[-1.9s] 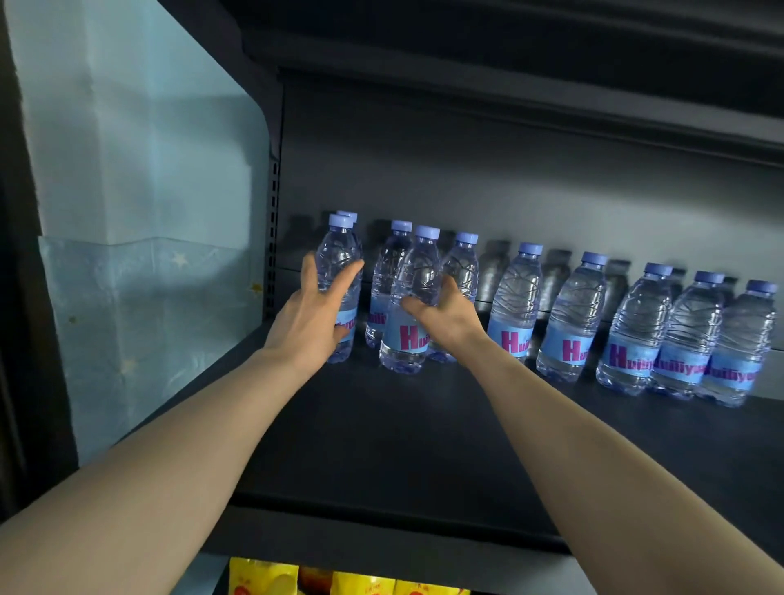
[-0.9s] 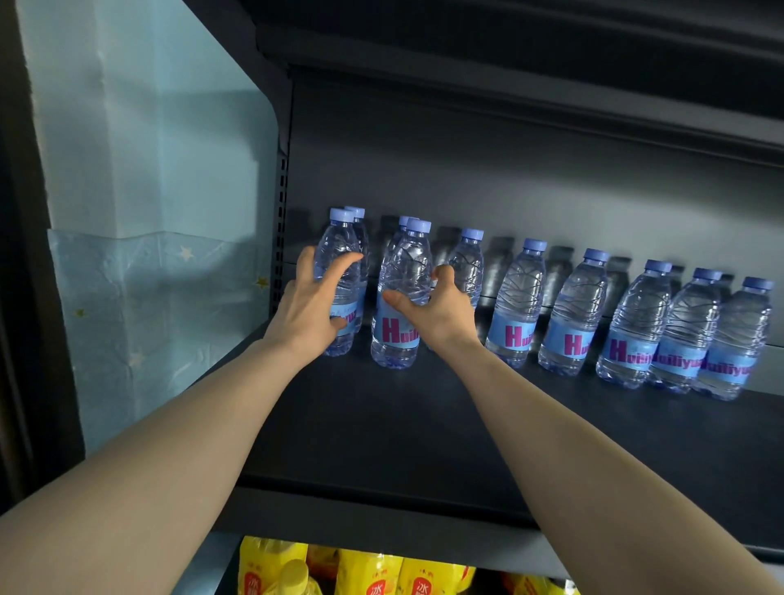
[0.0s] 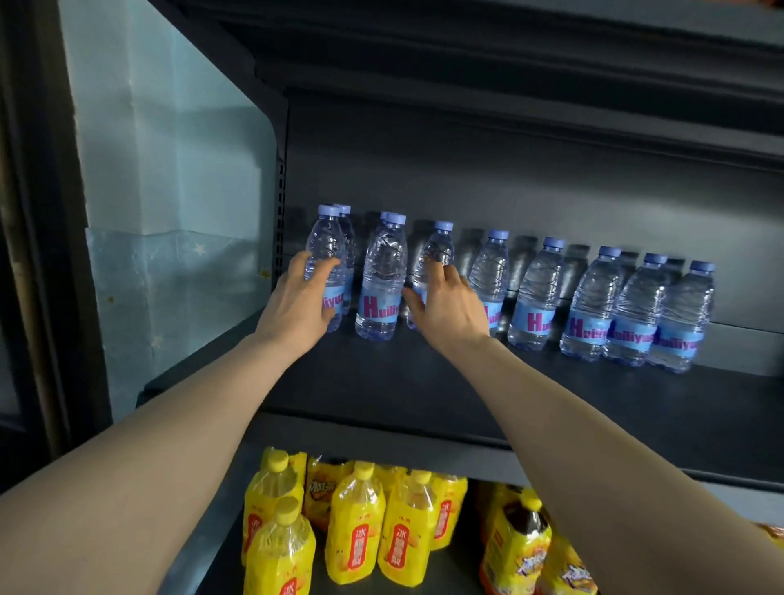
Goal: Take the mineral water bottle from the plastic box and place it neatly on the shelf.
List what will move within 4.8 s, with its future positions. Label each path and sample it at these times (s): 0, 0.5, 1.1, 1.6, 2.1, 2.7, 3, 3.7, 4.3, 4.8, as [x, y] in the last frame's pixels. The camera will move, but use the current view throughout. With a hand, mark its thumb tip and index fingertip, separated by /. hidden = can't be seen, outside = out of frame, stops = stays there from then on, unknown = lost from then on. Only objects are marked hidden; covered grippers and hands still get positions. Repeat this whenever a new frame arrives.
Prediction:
clear water bottle with blue cap and label: hidden hidden outside outside outside outside outside outside [627, 394] [530, 294]
left hand: [329, 312]/[335, 260] [428, 452]/[432, 383] outside outside outside outside outside outside [641, 511]/[574, 429] [449, 330]/[445, 293]
right hand: [408, 289]/[431, 266] [528, 457]/[540, 402] outside outside outside outside outside outside [676, 297]/[642, 306] [520, 224]/[523, 225]

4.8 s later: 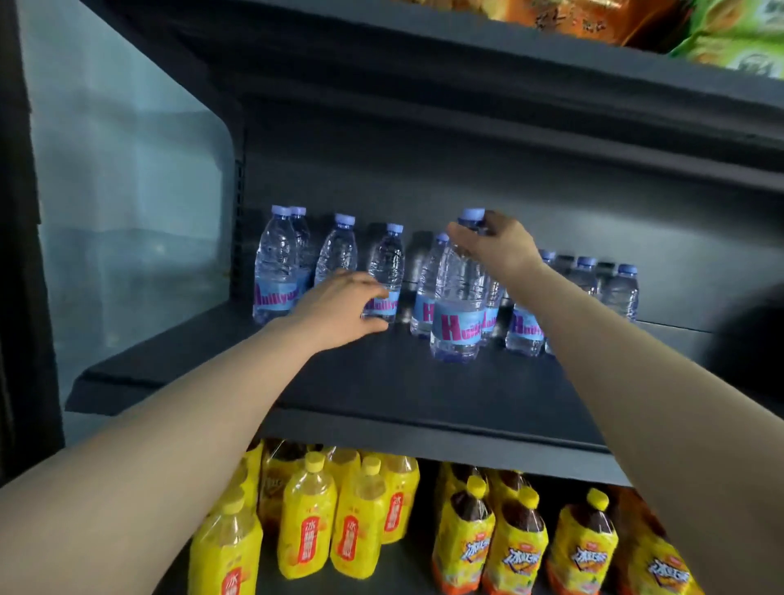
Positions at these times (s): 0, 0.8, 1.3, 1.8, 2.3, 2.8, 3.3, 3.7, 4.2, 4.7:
clear water bottle with blue cap and label: [461, 288] [395, 288] stops
left hand: [387, 322]/[387, 289] [312, 316]/[344, 282] [304, 315]/[343, 283] [305, 317]/[342, 284] [371, 333]/[375, 300] [468, 532]/[463, 481] outside outside outside outside
right hand: [448, 223]/[454, 226] [377, 252]/[407, 251] [376, 318]/[407, 304] [372, 317]/[403, 304] [440, 331]/[455, 309] [579, 519]/[581, 487] outside outside outside outside

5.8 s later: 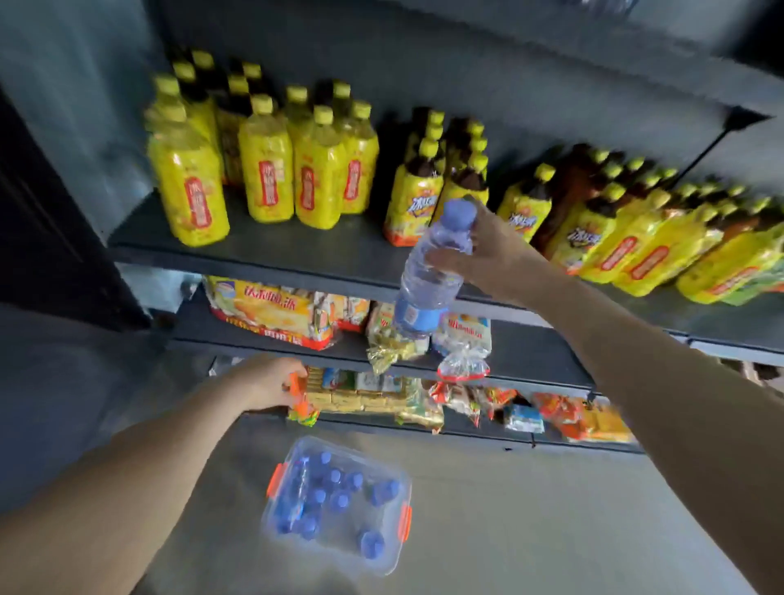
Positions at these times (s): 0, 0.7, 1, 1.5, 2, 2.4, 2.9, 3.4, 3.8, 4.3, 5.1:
clear water bottle with blue cap and label: [432, 270] outside outside outside outside outside outside stops
left hand: [297, 399]/[303, 377] outside outside outside outside outside outside outside [297, 231]/[289, 190] [308, 450]/[302, 425] [339, 541]/[338, 530]
right hand: [424, 253]/[442, 225] outside outside outside outside outside outside outside [378, 251]/[389, 207] [359, 453]/[361, 420] [394, 556]/[377, 526]

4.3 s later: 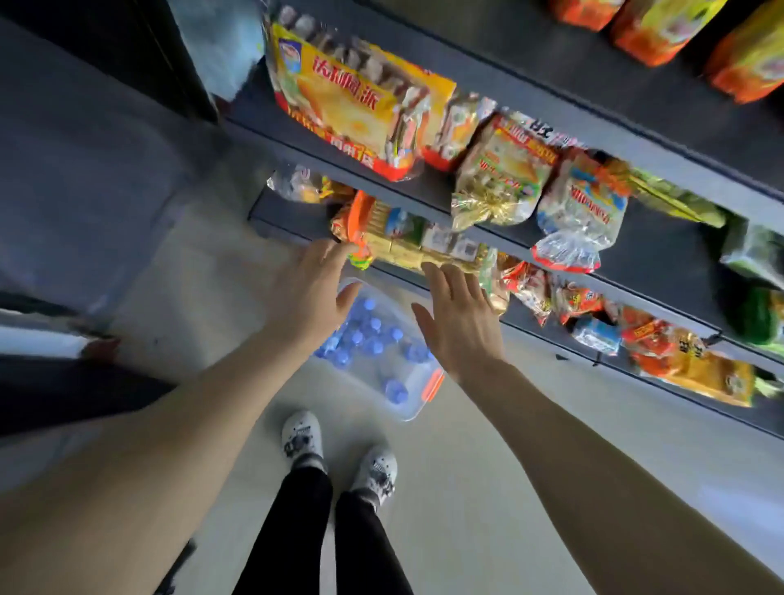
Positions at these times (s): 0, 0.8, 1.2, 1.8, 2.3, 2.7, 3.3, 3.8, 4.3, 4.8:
clear water bottle with blue cap and label: [394, 391] [394, 391] [394, 387] [414, 375] [631, 190] hidden hidden hidden hidden hidden
left hand: [355, 284]/[353, 251] [367, 382]/[368, 373] [369, 374]/[363, 379] [342, 393]/[345, 387] [383, 285]/[393, 249] unknown
right hand: [417, 308]/[430, 269] [415, 411]/[406, 382] [402, 408]/[394, 385] [417, 381]/[421, 370] [662, 131]/[670, 118] unknown

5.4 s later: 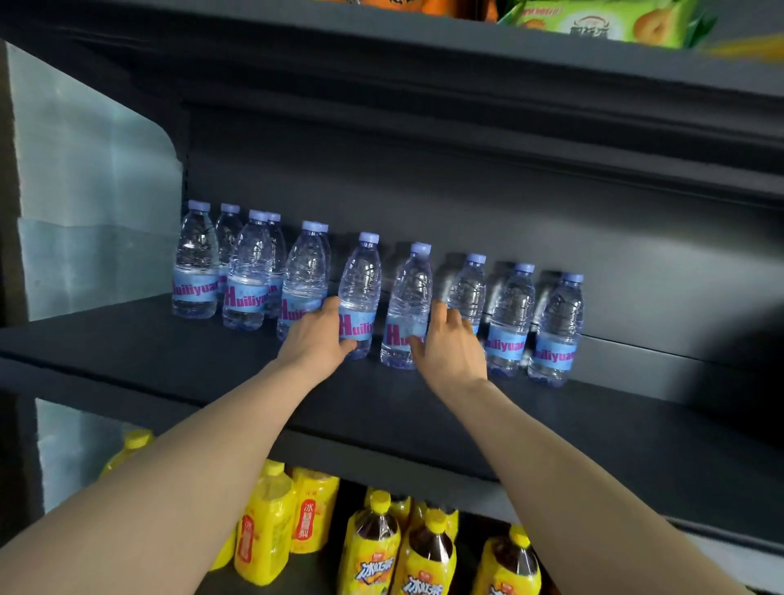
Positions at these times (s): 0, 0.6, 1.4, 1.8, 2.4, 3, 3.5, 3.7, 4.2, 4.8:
clear water bottle with blue cap and label: outside outside outside outside outside outside outside outside outside [434, 347]
left hand: [354, 343]/[339, 307] [219, 509]/[224, 436] outside outside outside outside outside outside outside [439, 423]/[446, 389]
right hand: [413, 335]/[437, 308] [345, 523]/[370, 457] outside outside outside outside outside outside outside/[377, 572] [437, 314]/[422, 279]

